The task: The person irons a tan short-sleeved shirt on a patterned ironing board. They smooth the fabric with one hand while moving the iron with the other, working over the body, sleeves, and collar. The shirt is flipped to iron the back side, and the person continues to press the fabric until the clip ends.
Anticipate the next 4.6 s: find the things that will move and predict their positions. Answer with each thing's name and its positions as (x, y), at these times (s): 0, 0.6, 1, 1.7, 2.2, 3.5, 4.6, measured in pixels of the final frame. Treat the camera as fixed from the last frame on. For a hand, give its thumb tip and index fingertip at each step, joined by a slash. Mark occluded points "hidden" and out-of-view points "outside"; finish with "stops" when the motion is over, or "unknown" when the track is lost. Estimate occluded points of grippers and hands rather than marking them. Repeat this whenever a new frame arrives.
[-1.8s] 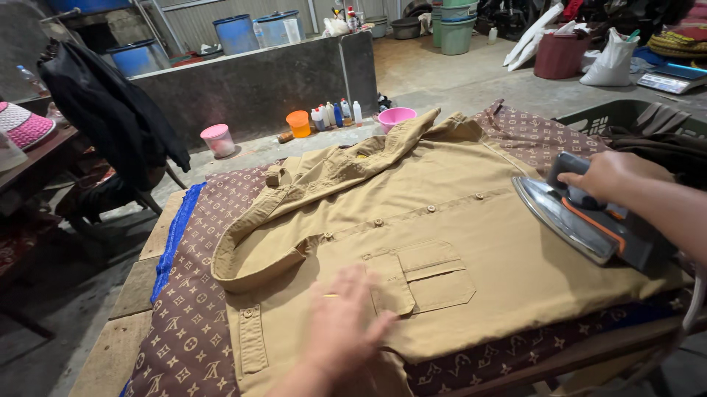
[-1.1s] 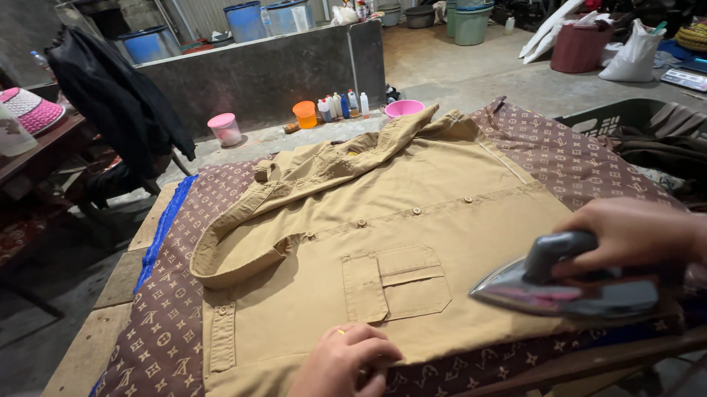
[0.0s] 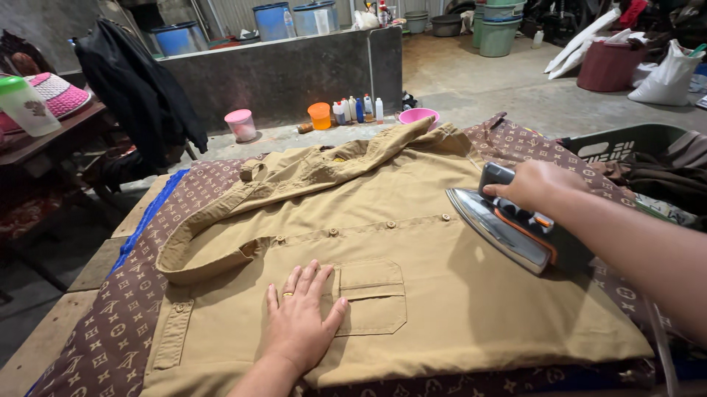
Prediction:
grey and orange clothes iron: (516, 224) (537, 282) (443, 241) (451, 253) (559, 261) (613, 245) (599, 235)
left hand: (344, 302)/(326, 264) (348, 304)/(330, 265) (342, 301)/(323, 268) (248, 309)/(228, 289) (245, 309)/(225, 290) (223, 250)/(222, 242) (226, 317)/(186, 297)
right hand: (484, 192)/(526, 196) (495, 249)/(507, 247) (409, 198)/(432, 216) (422, 207)/(439, 222) (530, 215)/(552, 213) (515, 215)/(512, 207) (601, 202)/(609, 210)

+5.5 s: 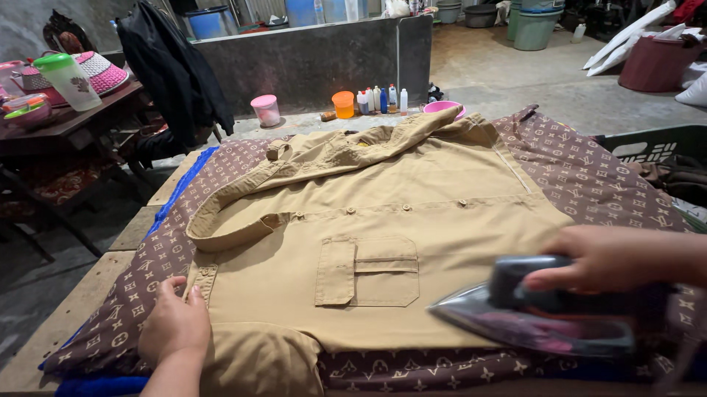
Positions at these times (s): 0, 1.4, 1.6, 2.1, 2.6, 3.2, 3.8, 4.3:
grey and orange clothes iron: (541, 309) (534, 270) (461, 262) (443, 263) (432, 254) (588, 241) (600, 213) (600, 213)
tan short-sleeved shirt: (381, 229) (386, 229) (380, 227) (364, 224) (361, 225) (385, 227) stops
right hand: (530, 287)/(547, 282) (500, 227)/(516, 241) (430, 224)/(465, 248) (405, 218)/(436, 232) (400, 209)/(426, 219) (562, 186)/(597, 203) (516, 241)/(523, 213) (526, 341)/(516, 326)

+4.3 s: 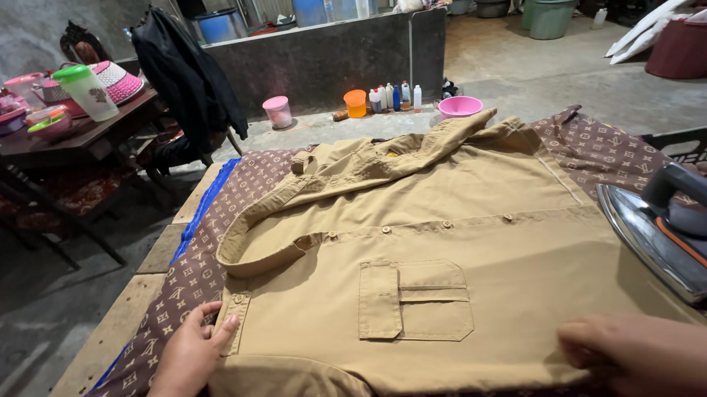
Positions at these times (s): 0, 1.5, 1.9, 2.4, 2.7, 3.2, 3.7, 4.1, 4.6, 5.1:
tan short-sleeved shirt: (418, 243) (406, 264) (410, 263) (415, 261) (415, 261) (397, 252) (413, 265) (416, 263) stops
left hand: (236, 323)/(217, 311) (279, 215)/(252, 204) (286, 212)/(258, 205) (285, 210)/(277, 200) (278, 218)/(264, 206) (247, 214)/(247, 206) (249, 238)/(256, 244) (250, 244)/(238, 241) (281, 179)/(276, 185) (285, 164)/(279, 148)
right hand: (603, 380)/(590, 363) (457, 179)/(456, 166) (444, 179)/(415, 155) (454, 159)/(423, 138) (464, 155)/(447, 145) (511, 201)/(508, 197) (516, 213)/(520, 213) (506, 154)/(495, 138) (511, 155)/(512, 151) (510, 168)/(503, 141)

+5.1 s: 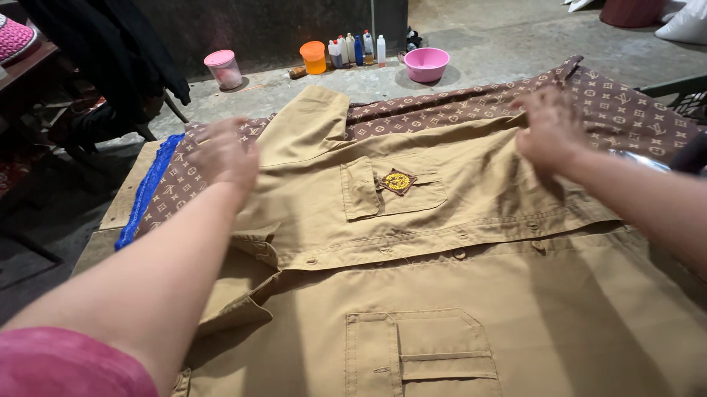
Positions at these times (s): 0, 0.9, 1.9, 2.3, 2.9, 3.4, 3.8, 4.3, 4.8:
grey and orange clothes iron: (668, 168) (668, 168) (680, 203) (693, 172) (385, 222) (378, 257) (359, 260) (355, 265) (313, 240)
tan short-sleeved shirt: (420, 256) (435, 260) (422, 267) (424, 262) (406, 276) (406, 292) (400, 287) (412, 300) (401, 281)
left hand: (253, 144)/(242, 123) (366, 279)/(372, 229) (270, 300)/(255, 288) (265, 281)/(231, 248) (267, 289)/(268, 280) (261, 294)/(260, 283) (257, 294)/(257, 285) (254, 292)/(255, 272) (255, 289)/(260, 282)
right hand: (527, 139)/(517, 105) (609, 241)/(562, 208) (669, 165)/(706, 159) (679, 105)/(703, 124) (335, 212)/(350, 182) (331, 252)/(349, 221) (313, 263)/(333, 232) (307, 257)/(334, 231) (265, 201)/(286, 211)

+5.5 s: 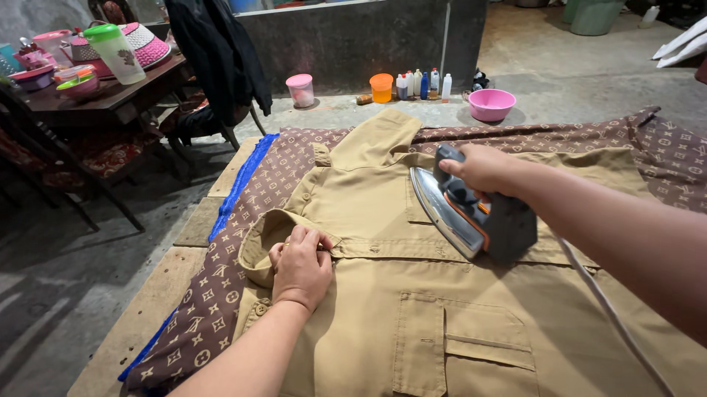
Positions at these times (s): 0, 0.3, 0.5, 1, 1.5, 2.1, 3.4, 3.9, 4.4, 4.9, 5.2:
grey and orange clothes iron: (470, 210) (463, 201) (471, 216) (456, 202) (462, 202) (650, 209) (659, 245) (487, 252) (584, 240) (637, 229) (523, 205)
tan short-sleeved shirt: (453, 267) (460, 265) (451, 268) (458, 264) (459, 263) (467, 262) (472, 263) (467, 288) (469, 264) stops
right hand: (441, 165)/(456, 175) (434, 158)/(452, 172) (439, 170)/(452, 179) (426, 159)/(437, 168) (435, 159)/(451, 169) (623, 158)/(656, 167) (626, 226)/(633, 216) (449, 243)/(457, 225) (548, 227)/(557, 212) (595, 203)/(605, 200) (487, 173)/(509, 170)

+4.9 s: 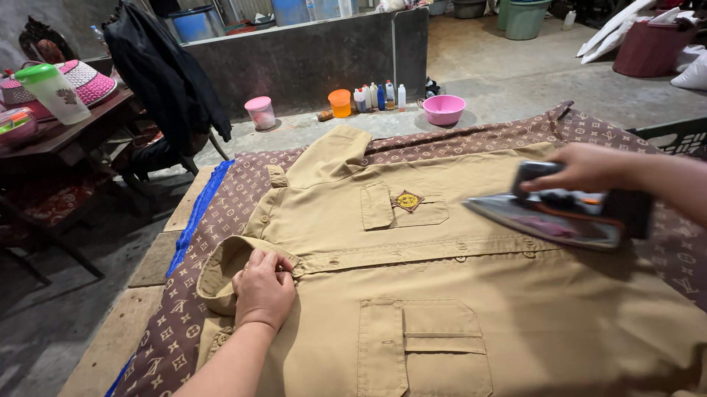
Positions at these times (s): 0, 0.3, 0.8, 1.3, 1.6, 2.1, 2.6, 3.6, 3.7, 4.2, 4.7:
grey and orange clothes iron: (558, 210) (459, 202) (485, 186) (570, 182) (500, 200) (447, 185) (457, 194) (584, 185) (595, 186) (572, 186) (572, 186)
left hand: (283, 273)/(286, 269) (284, 274)/(287, 270) (285, 276)/(289, 272) (285, 275)/(290, 271) (287, 273)/(291, 270) (286, 276)/(290, 271) (286, 275)/(291, 271) (285, 275)/(288, 263) (284, 277)/(282, 255) (328, 292)/(312, 275) (334, 276)/(319, 270)
right hand: (526, 190)/(537, 185) (431, 175)/(451, 169) (456, 158)/(485, 157) (540, 151)/(578, 160) (468, 173)/(489, 177) (416, 159)/(451, 168) (428, 165)/(454, 161) (557, 152)/(597, 161) (567, 155)/(599, 160) (374, 277)/(367, 252) (343, 255)/(341, 248)

